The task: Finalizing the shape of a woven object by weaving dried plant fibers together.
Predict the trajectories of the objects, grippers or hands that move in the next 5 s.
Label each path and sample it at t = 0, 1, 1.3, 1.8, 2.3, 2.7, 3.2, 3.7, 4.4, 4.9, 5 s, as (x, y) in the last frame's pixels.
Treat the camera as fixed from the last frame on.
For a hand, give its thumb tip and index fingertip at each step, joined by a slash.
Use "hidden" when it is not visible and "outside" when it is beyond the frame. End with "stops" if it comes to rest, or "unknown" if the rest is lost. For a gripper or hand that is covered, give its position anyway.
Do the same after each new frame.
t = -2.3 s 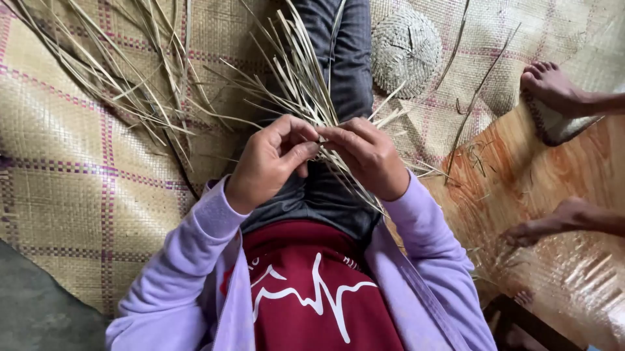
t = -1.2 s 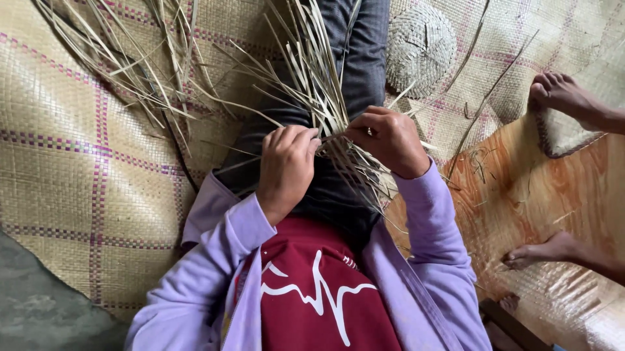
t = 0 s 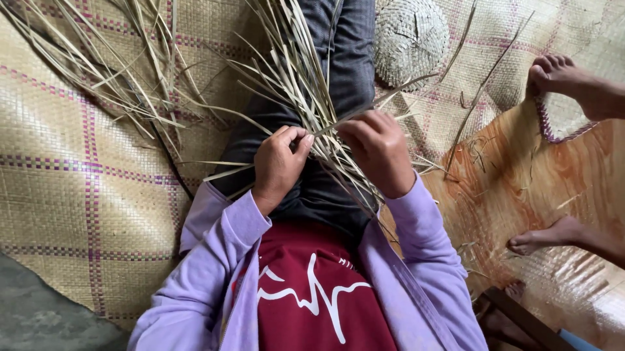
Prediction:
right hand: (338, 129)/(339, 128) (331, 135)/(332, 129) (330, 158)/(330, 153) (331, 135)/(327, 130) (322, 138)/(324, 134) (324, 135)/(324, 131) (321, 144)/(317, 146) (313, 136)/(312, 133) (326, 149)/(322, 147) (305, 114)/(310, 115) (316, 115)/(325, 120)

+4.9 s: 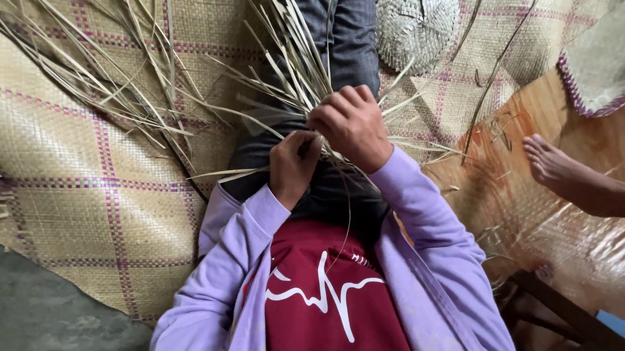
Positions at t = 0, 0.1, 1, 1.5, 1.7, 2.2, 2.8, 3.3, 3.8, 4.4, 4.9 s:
left hand: (319, 136)/(318, 141) (317, 139)/(317, 141) (313, 145)/(309, 149) (309, 149)/(308, 152) (308, 150)/(308, 153) (306, 149)/(312, 154) (305, 147)/(307, 150) (315, 157)/(313, 147) (318, 151)/(316, 157) (306, 182)/(298, 160) (307, 150)/(306, 146)
right hand: (306, 115)/(312, 115) (319, 114)/(329, 118) (356, 173)/(357, 176) (341, 154)/(339, 143) (342, 155)/(333, 145) (339, 154)/(329, 147) (329, 156)/(331, 148) (335, 153)/(331, 148) (334, 143)/(338, 142) (322, 153)/(319, 145) (320, 158)/(323, 144)

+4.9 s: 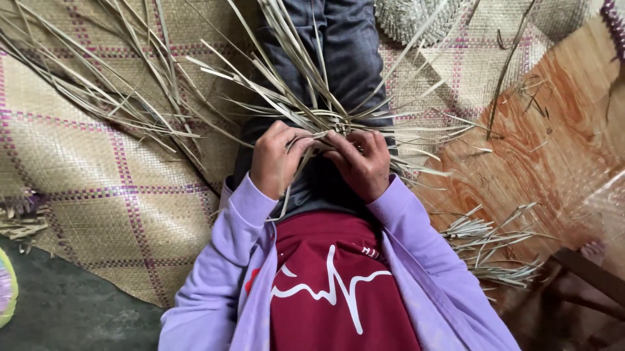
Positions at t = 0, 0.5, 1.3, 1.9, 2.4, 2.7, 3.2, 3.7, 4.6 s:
partly woven piece of dried plant fibers: (334, 127) (347, 131) (347, 126) (350, 130) (354, 128) (355, 128) (354, 129) (351, 127) (345, 126)
left hand: (314, 141)/(311, 136) (331, 152)/(329, 149) (335, 145)/(331, 149) (334, 146)/(338, 145) (334, 145)/(336, 143) (335, 144)/(337, 144) (335, 143)/(337, 143) stops
right hand: (327, 147)/(328, 133) (362, 144)/(356, 142) (329, 147)/(323, 143) (337, 168)/(335, 166) (352, 144)/(359, 140) (352, 143)/(360, 144) (349, 147)/(355, 148) (346, 154)/(352, 150) (347, 141)/(341, 134)

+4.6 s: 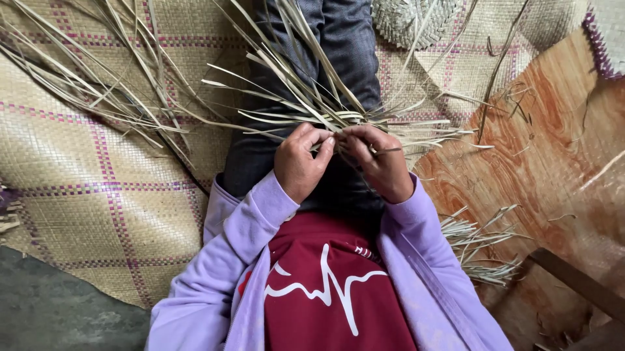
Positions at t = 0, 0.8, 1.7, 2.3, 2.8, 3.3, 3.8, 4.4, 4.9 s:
left hand: (332, 140)/(334, 138) (334, 141)/(330, 142) (335, 149)/(332, 140) (333, 137)/(325, 128) (333, 133)/(328, 134) (337, 139)/(335, 146) stops
right hand: (347, 141)/(340, 133) (331, 141)/(334, 128) (322, 141)/(323, 136) (348, 152)/(344, 149) (372, 185)/(375, 183) (348, 140)/(354, 138) (353, 144)/(358, 144) (358, 142)/(364, 140) (342, 151)/(347, 150)

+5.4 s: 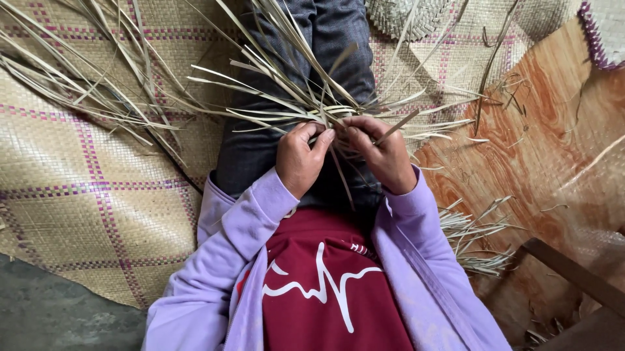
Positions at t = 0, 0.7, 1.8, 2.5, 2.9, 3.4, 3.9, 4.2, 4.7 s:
right hand: (347, 132)/(339, 124) (328, 133)/(331, 127) (343, 160)/(348, 158) (349, 140)/(363, 133) (349, 144)/(358, 140) (352, 140)/(350, 139) (356, 148)/(354, 139) (355, 127)/(350, 133) (335, 125)/(341, 117)

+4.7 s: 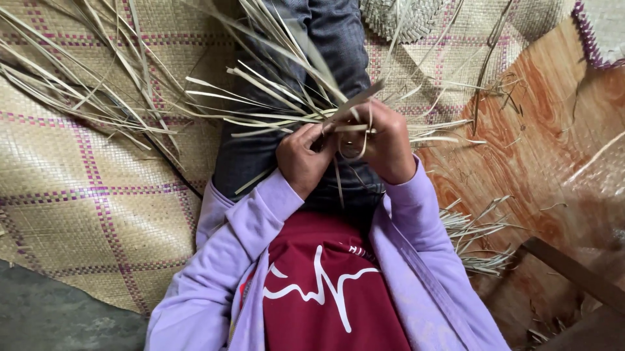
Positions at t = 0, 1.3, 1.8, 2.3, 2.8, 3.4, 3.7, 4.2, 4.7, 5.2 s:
left hand: (339, 134)/(335, 131) (341, 132)/(336, 136) (340, 133)/(336, 133) (339, 134)/(335, 134) (342, 133)/(333, 138) (341, 131)/(331, 133) (332, 135)/(328, 136) (341, 130)/(333, 130) (310, 105)/(311, 133) (317, 129)/(316, 135)
right hand: (333, 124)/(338, 117) (352, 141)/(363, 136) (350, 147)/(353, 146) (352, 136)/(348, 137) (331, 127)/(336, 120) (349, 143)/(356, 142) (431, 167)/(428, 171) (388, 168)/(385, 160) (325, 151)/(340, 144) (336, 164)/(341, 164)

